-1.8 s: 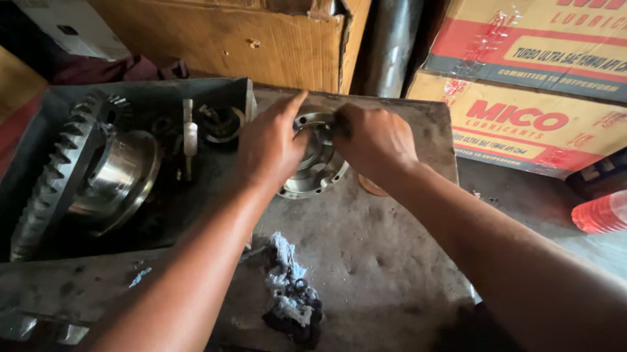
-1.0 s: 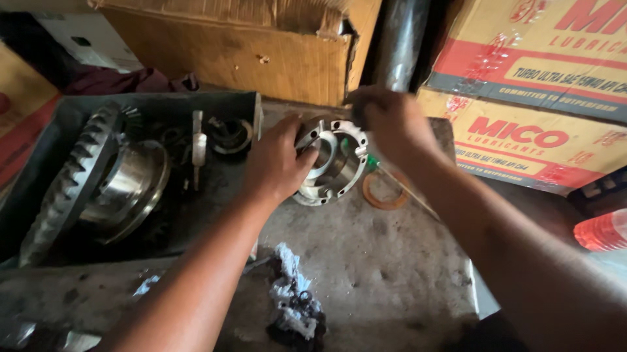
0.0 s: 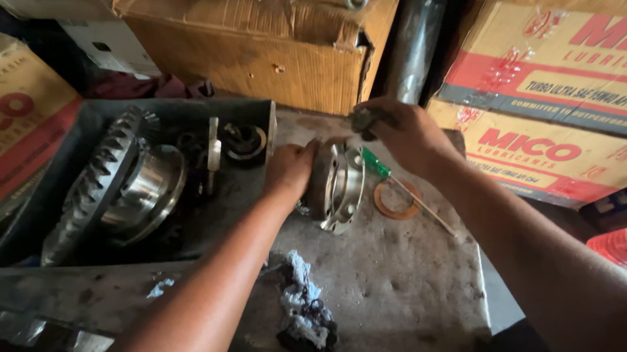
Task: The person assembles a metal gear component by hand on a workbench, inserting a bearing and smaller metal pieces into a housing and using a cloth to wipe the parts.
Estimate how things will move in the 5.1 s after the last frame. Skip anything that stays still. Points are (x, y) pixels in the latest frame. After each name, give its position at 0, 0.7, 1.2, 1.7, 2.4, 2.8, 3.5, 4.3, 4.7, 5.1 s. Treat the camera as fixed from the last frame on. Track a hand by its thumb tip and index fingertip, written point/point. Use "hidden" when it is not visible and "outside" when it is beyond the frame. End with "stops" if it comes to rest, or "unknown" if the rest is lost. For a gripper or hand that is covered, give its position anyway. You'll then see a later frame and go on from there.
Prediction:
round steel gear housing with roller bearing: (333, 186) (330, 199) (332, 213) (327, 207) (327, 195) stops
small greasy grey rag: (363, 121) (367, 123) (346, 140) (326, 158) (347, 150) (350, 144) (306, 113) (312, 141) (313, 145) (292, 142)
left hand: (316, 141)/(308, 165) (374, 204)/(375, 174) (356, 180)/(349, 159) (322, 176)/(313, 169) (307, 152)/(302, 154) (305, 162)/(297, 167) (307, 123)/(294, 111) (309, 149)/(300, 140) (310, 153)/(298, 145) (289, 143)/(288, 137)
right hand: (370, 122)/(359, 110) (374, 123)/(361, 112) (348, 143)/(339, 131) (333, 159)/(345, 152) (354, 160)/(357, 159) (356, 156)/(357, 153) (326, 193)/(321, 133) unknown

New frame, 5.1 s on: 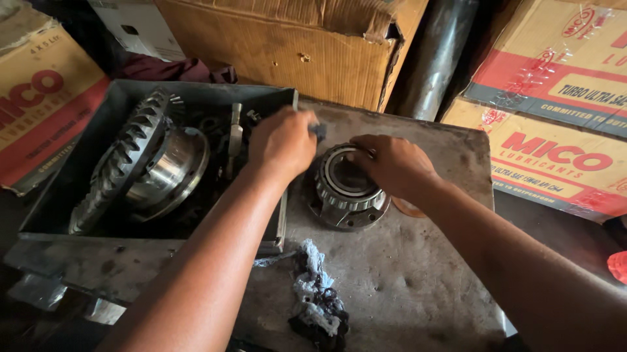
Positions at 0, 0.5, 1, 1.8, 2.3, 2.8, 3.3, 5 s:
small greasy grey rag: (316, 130) (309, 132) (323, 149) hidden hidden hidden hidden hidden
left hand: (314, 131)/(313, 125) (318, 141)/(304, 136) (323, 158)/(319, 150) (333, 154)/(323, 152) (332, 155)/(313, 151) (333, 156)/(313, 155) (332, 156)/(315, 155) (341, 150)/(325, 154)
right hand: (351, 155)/(357, 144) (350, 162)/(363, 146) (353, 165)/(362, 151) (358, 168)/(369, 155) (353, 162)/(364, 152) (354, 164)/(363, 151) (357, 164)/(372, 155) unknown

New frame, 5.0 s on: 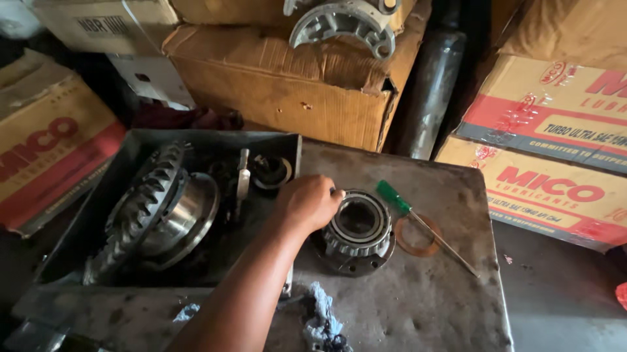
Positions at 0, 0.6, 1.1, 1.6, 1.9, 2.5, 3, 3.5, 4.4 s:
left hand: (343, 194)/(328, 197) (341, 194)/(327, 198) (342, 196)/(329, 196) (340, 195)/(325, 201) (334, 198)/(322, 201) (335, 202)/(321, 200) (339, 206)/(323, 201) (340, 201)/(326, 197) (339, 197)/(327, 196)

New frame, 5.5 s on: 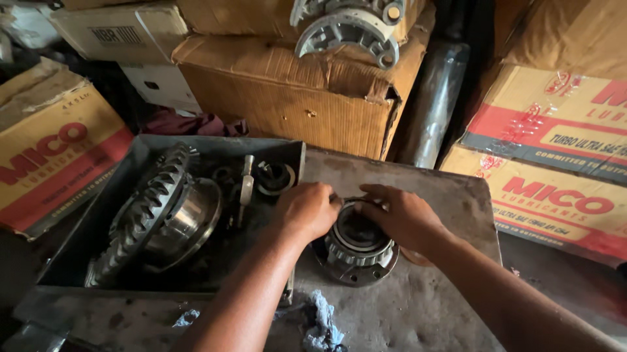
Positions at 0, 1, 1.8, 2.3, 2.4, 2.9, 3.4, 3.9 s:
right hand: (360, 206)/(365, 187) (361, 208)/(377, 194) (382, 212)/(389, 215) (375, 209)/(391, 215) (373, 205)/(392, 215) (379, 208)/(389, 220) (381, 204)/(386, 206) (377, 205)/(385, 207)

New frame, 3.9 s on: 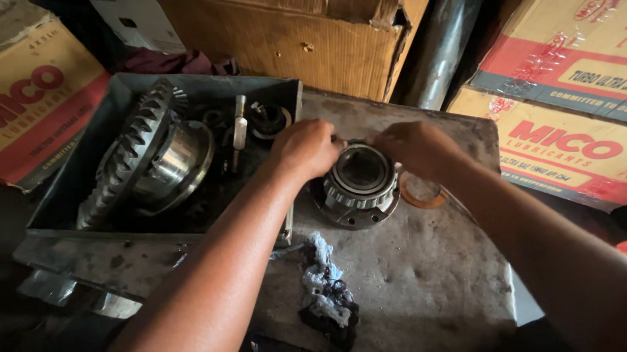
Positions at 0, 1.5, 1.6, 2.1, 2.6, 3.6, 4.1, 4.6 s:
small greasy grey rag: hidden hidden hidden (386, 108) (372, 157) (371, 167) (367, 150) (376, 150)
left hand: (343, 144)/(329, 142) (341, 146)/(326, 144) (347, 124)/(338, 122) (378, 101)/(369, 115) (346, 141)/(341, 145) (346, 145)/(333, 150) (343, 135)/(330, 141) (351, 137)/(331, 144)
right hand: (376, 143)/(384, 145) (382, 149)/(376, 149) (377, 133)/(380, 119) (390, 100)/(389, 94) (374, 145)/(387, 147) (377, 149)/(401, 161) (375, 143)/(373, 133) (381, 150)/(379, 134)

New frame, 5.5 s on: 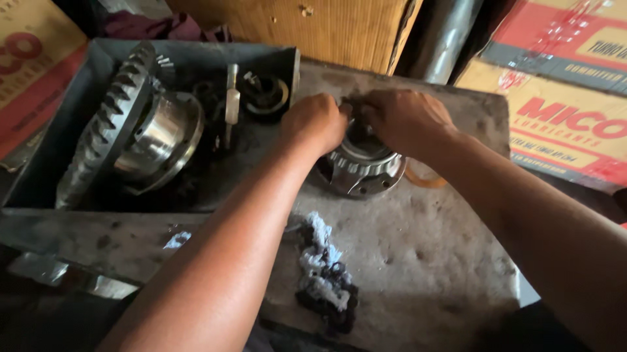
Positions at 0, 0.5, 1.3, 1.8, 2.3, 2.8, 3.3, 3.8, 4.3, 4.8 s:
small greasy grey rag: (357, 112) (361, 109) (388, 129) (373, 113) (389, 124) (410, 147) (427, 165) (371, 116) (351, 109) (402, 173)
left hand: (349, 106)/(331, 115) (358, 111)/(334, 117) (352, 108)/(335, 118) (353, 105)/(337, 112) (349, 109)/(332, 117) (353, 106)/(338, 112) (352, 108)/(334, 114) (346, 108)/(332, 114) (346, 108)/(332, 115) (344, 114)/(323, 129)
right hand: (364, 109)/(363, 106) (368, 110)/(360, 96) (387, 113)/(397, 118) (382, 113)/(379, 105) (383, 114)/(391, 112) (388, 114)/(402, 125) (388, 119)/(407, 138) (372, 121)/(387, 123) (359, 118)/(353, 104) (374, 106)/(376, 105)

